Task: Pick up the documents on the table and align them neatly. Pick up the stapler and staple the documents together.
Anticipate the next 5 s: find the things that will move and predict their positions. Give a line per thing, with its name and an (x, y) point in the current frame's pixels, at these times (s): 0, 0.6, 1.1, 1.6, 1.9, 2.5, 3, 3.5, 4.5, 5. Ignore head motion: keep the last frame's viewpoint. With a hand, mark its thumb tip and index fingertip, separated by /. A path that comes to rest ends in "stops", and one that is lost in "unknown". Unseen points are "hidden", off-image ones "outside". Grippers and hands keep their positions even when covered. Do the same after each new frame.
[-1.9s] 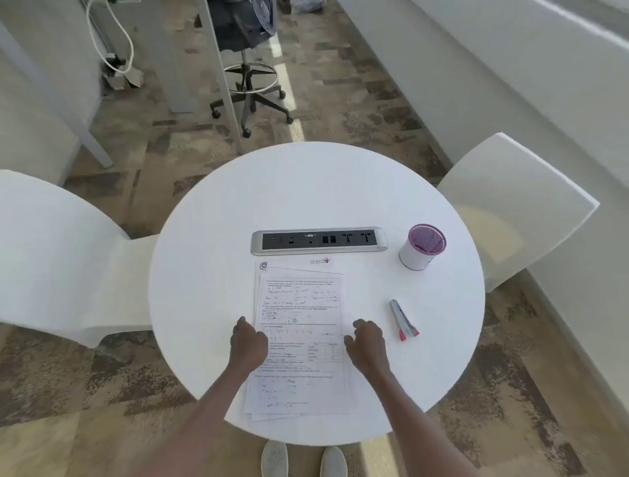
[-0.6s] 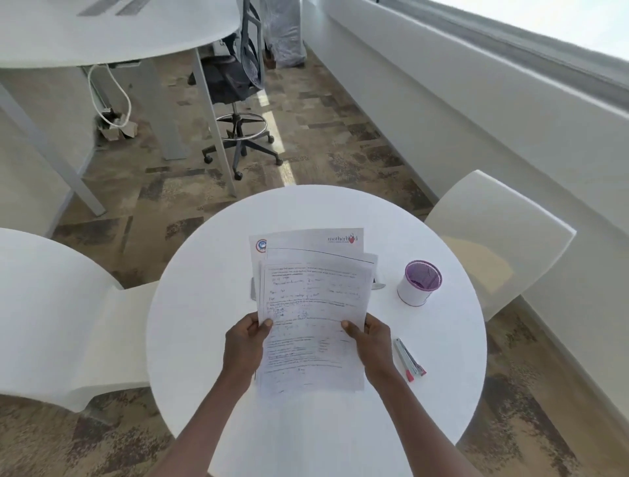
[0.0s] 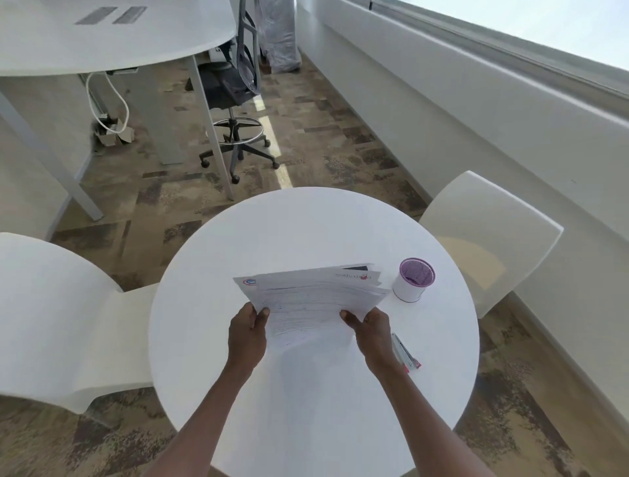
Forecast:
stack of printed paper documents: (310, 305) (316, 293) (317, 280) (303, 286) (293, 300) (308, 266) (306, 277) (322, 275) (305, 310) (305, 311)
small silver and red stapler: (405, 353) (405, 353) (405, 353) (405, 353) (405, 353) (405, 353) (405, 353) (403, 350) (398, 345) (391, 341)
left hand: (264, 311)/(264, 323) (269, 295)/(268, 312) (263, 270)/(269, 265) (277, 276)/(283, 263) (275, 288)/(283, 275) (288, 296)/(292, 308) (291, 282)/(289, 281) (305, 281)/(304, 279) (311, 325)/(306, 325) (316, 325)/(309, 324)
right hand: (342, 315)/(344, 308) (350, 299)/(347, 295) (347, 288)/(359, 279) (284, 258)/(306, 293) (304, 277)/(301, 284) (308, 270)/(313, 268) (320, 278)/(323, 278) (334, 279)/(332, 281) (394, 358)/(408, 349) (388, 347)/(388, 344)

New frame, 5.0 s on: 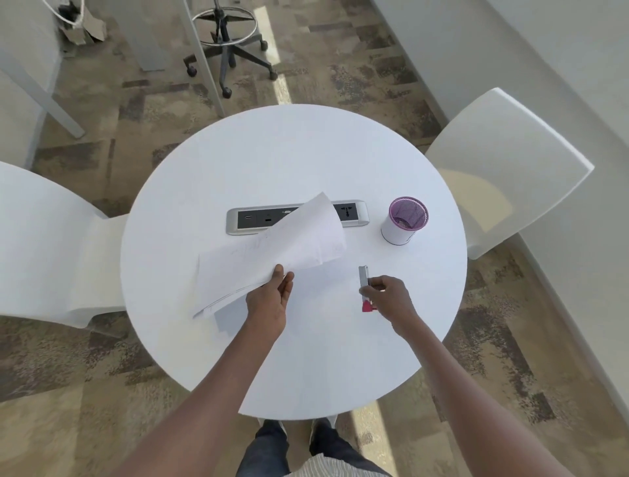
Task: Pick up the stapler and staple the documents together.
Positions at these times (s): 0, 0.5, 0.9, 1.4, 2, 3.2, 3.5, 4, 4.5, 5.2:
stack of printed paper documents: (275, 254) (284, 255) (290, 253) (298, 245) (299, 237) (295, 229) (294, 246) (293, 247) (288, 251) (298, 249)
small silver and red stapler: (366, 288) (334, 275) (326, 276) (331, 271) (328, 266) (328, 270) (321, 266) (322, 271) (316, 273) (330, 265)
left hand: (286, 269)/(280, 267) (294, 271)/(288, 266) (300, 268)/(298, 261) (305, 262)/(303, 254) (304, 259)/(314, 258) (298, 257)/(304, 254) (295, 259)/(300, 254) (297, 262)/(296, 254) (300, 255)/(305, 260) (304, 254)/(306, 254)
right hand: (363, 292)/(364, 290) (332, 279)/(323, 270) (323, 278)/(314, 263) (325, 271)/(318, 253) (324, 263)/(317, 255) (329, 262)/(322, 260) (324, 271)/(318, 260) (319, 271)/(318, 254) (315, 274)/(308, 256) (335, 267)/(332, 247)

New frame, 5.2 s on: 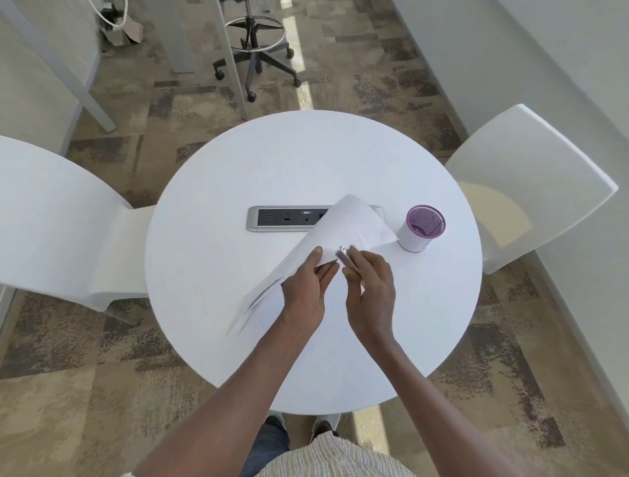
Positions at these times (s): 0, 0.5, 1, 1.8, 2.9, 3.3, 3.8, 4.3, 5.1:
stack of printed paper documents: (317, 247) (327, 242) (330, 249) (333, 249) (335, 274) (353, 267) (355, 263) (357, 275) (368, 278)
small silver and red stapler: (350, 263) (374, 266) (375, 260) (376, 255) (376, 255) (365, 254) (373, 248) (374, 247) (381, 250)
left hand: (323, 252)/(324, 252) (330, 252)/(329, 251) (340, 252)/(335, 253) (334, 267)/(323, 272) (311, 231)/(314, 243) (335, 231)/(342, 235) (346, 233)/(352, 232) (348, 237)/(351, 232) (351, 240)/(358, 236)
right hand: (353, 267)/(351, 247) (351, 250)/(358, 260) (347, 252)/(358, 257) (349, 247)/(356, 250) (366, 253)/(371, 254) (353, 256)/(357, 250) (362, 250)/(366, 240) (361, 249)/(365, 240) (365, 252)/(373, 243)

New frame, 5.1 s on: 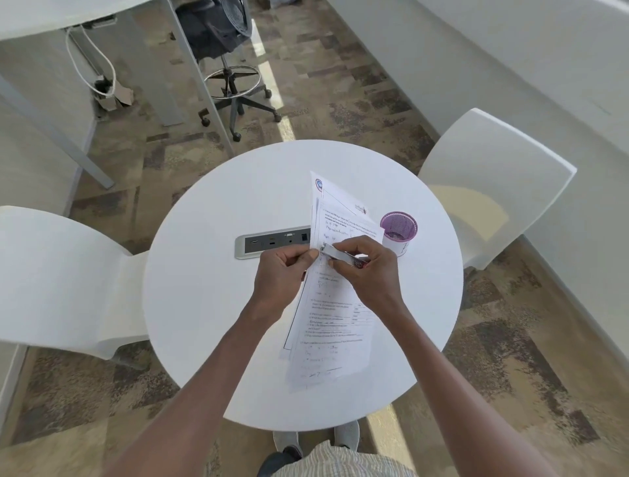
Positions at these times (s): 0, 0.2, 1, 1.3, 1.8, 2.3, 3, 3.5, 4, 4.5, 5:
stack of printed paper documents: (336, 283) (332, 278) (321, 275) (319, 277) (326, 281) (308, 290) (283, 286) (299, 291) (297, 297) stops
small silver and red stapler: (343, 256) (343, 254) (336, 252) (333, 252) (331, 254) (325, 272) (308, 305) (341, 318) (342, 314) (344, 312) (350, 312)
left hand: (316, 250)/(322, 246) (317, 249)/(323, 245) (307, 247)/(314, 243) (306, 249)/(314, 244) (304, 249)/(314, 250) (297, 258)/(296, 273) (284, 272)/(287, 279) (327, 301)/(329, 308) (333, 303)/(338, 307) (337, 304)/(339, 316) (336, 305)/(341, 312)
right hand: (331, 260)/(334, 250) (333, 258)/(333, 248) (322, 257)/(325, 247) (319, 260)/(322, 247) (317, 263)/(322, 250) (315, 281)/(317, 270) (305, 297)/(305, 298) (340, 320)/(339, 315) (343, 315)/(337, 314) (345, 313)/(337, 315) (352, 314)/(354, 328)

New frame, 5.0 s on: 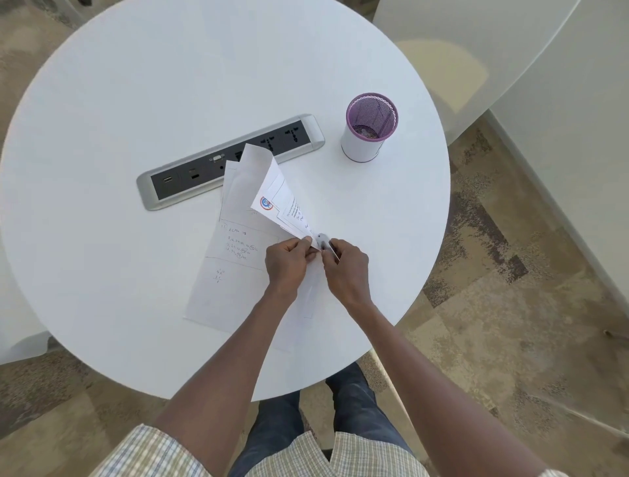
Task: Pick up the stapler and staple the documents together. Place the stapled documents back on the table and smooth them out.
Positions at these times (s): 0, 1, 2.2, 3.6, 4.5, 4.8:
stack of printed paper documents: (258, 248) (260, 244) (215, 255) (229, 269) stops
small silver and red stapler: (328, 250) (360, 227) (363, 238) stops
left hand: (307, 242)/(316, 250) (260, 243)/(265, 264) (126, 236)/(133, 245) (264, 240)/(239, 214) (267, 233)/(248, 210) (268, 233)/(249, 210)
right hand: (331, 252)/(337, 268) (366, 254)/(361, 222) (260, 242)/(262, 240) (345, 251)/(341, 261) (331, 237)/(325, 243) (327, 236)/(326, 242)

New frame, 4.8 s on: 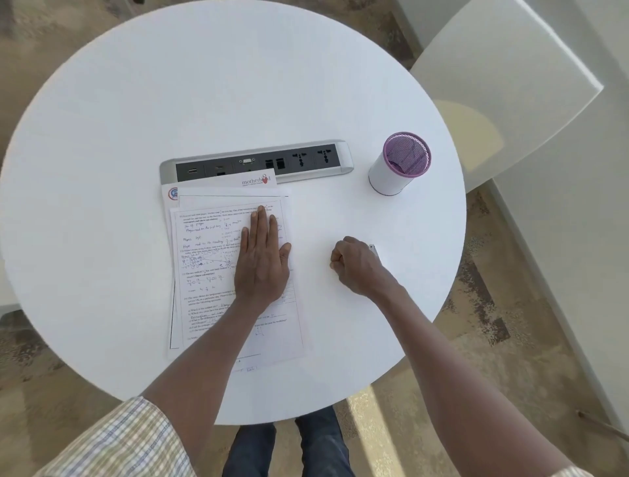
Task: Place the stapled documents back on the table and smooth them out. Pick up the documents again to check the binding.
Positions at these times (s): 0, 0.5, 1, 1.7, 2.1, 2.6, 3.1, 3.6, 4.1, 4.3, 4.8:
stack of printed paper documents: (236, 271) (236, 271) (236, 271) (236, 271) (234, 279) (236, 280) (239, 278) (240, 251) (244, 177) (239, 157) (250, 219)
left hand: (282, 245)/(267, 218) (282, 245)/(267, 219) (282, 244)/(267, 218) (266, 240)/(248, 209) (195, 245)/(141, 231) (206, 236)/(154, 219) (200, 243)/(182, 238) (188, 230)/(185, 214) (164, 174)/(166, 174) (154, 177)/(151, 174) (184, 223)/(159, 200)
right hand: (341, 259)/(338, 265) (382, 188)/(377, 190) (411, 162)/(405, 162) (323, 235)/(337, 226) (271, 276)/(292, 256) (275, 275)/(286, 256) (280, 274)/(287, 255) (262, 242)/(285, 220) (290, 195)/(290, 186) (297, 183)/(298, 175) (289, 223)/(299, 200)

